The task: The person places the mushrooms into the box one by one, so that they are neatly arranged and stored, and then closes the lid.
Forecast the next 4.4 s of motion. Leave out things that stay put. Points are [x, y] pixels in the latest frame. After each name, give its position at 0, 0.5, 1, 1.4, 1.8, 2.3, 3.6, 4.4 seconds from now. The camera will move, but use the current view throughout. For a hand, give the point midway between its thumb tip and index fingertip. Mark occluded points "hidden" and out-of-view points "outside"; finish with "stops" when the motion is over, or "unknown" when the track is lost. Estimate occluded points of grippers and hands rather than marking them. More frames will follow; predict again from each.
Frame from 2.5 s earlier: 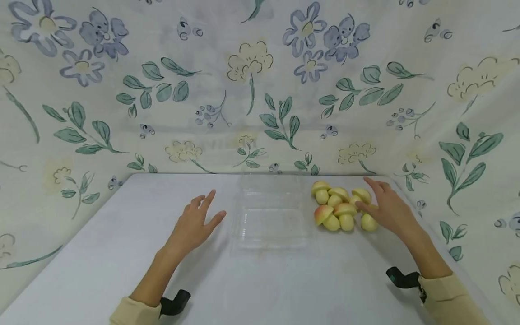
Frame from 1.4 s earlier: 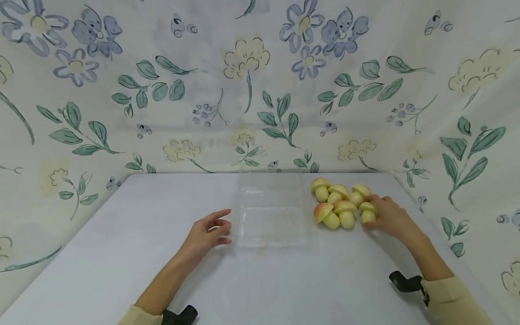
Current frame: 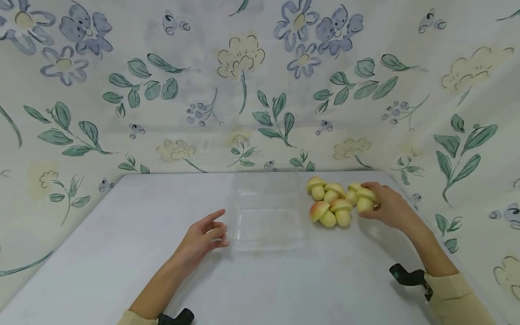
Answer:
yellow toy mushroom: [366, 200] [349, 190] [321, 188] [307, 187] [297, 189] [284, 191] [250, 206] [245, 211]
right hand: [346, 199] [331, 190] [304, 187] [289, 188] [278, 190] [265, 192] [233, 207] [228, 210]

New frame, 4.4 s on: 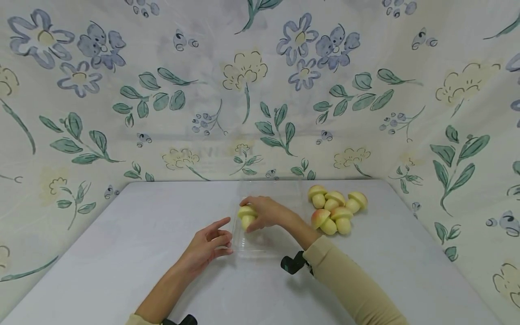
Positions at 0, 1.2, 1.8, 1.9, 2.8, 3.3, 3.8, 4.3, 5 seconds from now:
right hand: [231, 217] [240, 216] [264, 203] [271, 201] [313, 201] [327, 206] [327, 211] [325, 214] [324, 217]

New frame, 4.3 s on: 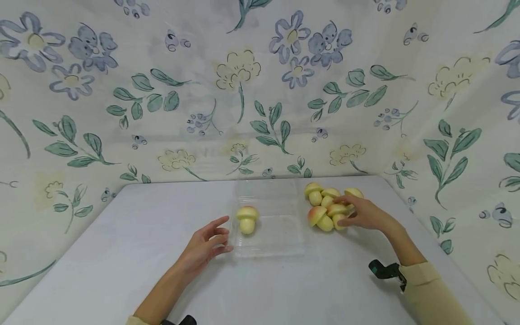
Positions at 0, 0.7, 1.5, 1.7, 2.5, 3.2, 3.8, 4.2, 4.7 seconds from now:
yellow toy mushroom: [338, 217] [338, 216] [338, 215] [338, 214] [339, 206] [338, 203] [331, 204] [320, 200] [307, 198]
right hand: [321, 211] [320, 214] [321, 214] [321, 212] [323, 207] [321, 203] [315, 204] [303, 201] [291, 199]

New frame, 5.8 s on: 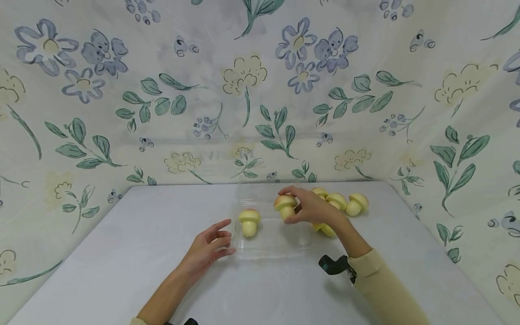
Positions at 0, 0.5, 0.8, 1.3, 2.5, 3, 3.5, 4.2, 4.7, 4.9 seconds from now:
yellow toy mushroom: [286, 207] [278, 211] [274, 213] [272, 217] stops
right hand: [269, 207] [260, 211] [256, 213] [255, 216] [260, 216] [263, 216] [262, 216] [303, 208] [312, 211] [313, 212]

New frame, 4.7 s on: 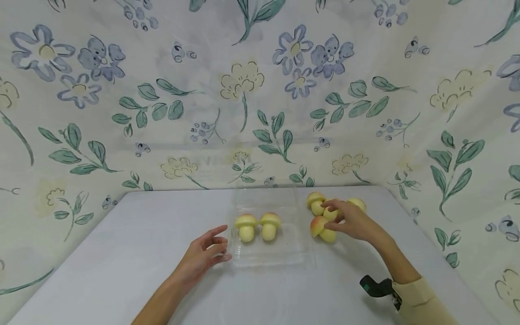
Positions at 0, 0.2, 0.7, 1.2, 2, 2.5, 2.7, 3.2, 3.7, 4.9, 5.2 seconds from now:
yellow toy mushroom with a reddish cap: [323, 229] [323, 229] [323, 229] [323, 228] [328, 229] [328, 228] [328, 228] [328, 228] [327, 225] [320, 219] [313, 214]
right hand: [310, 216] [311, 216] [307, 221] [306, 225] [311, 227] [312, 226] [312, 227] [311, 227] [310, 224] [303, 219] [295, 214]

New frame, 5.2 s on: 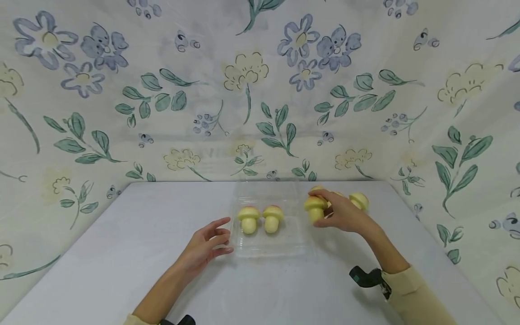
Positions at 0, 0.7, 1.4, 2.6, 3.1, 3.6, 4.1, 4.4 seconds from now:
yellow toy mushroom with a reddish cap: [315, 209] [300, 208] [289, 213] [288, 218] stops
right hand: [297, 208] [283, 207] [273, 211] [276, 210] [299, 201] [321, 199] [332, 195] [338, 196]

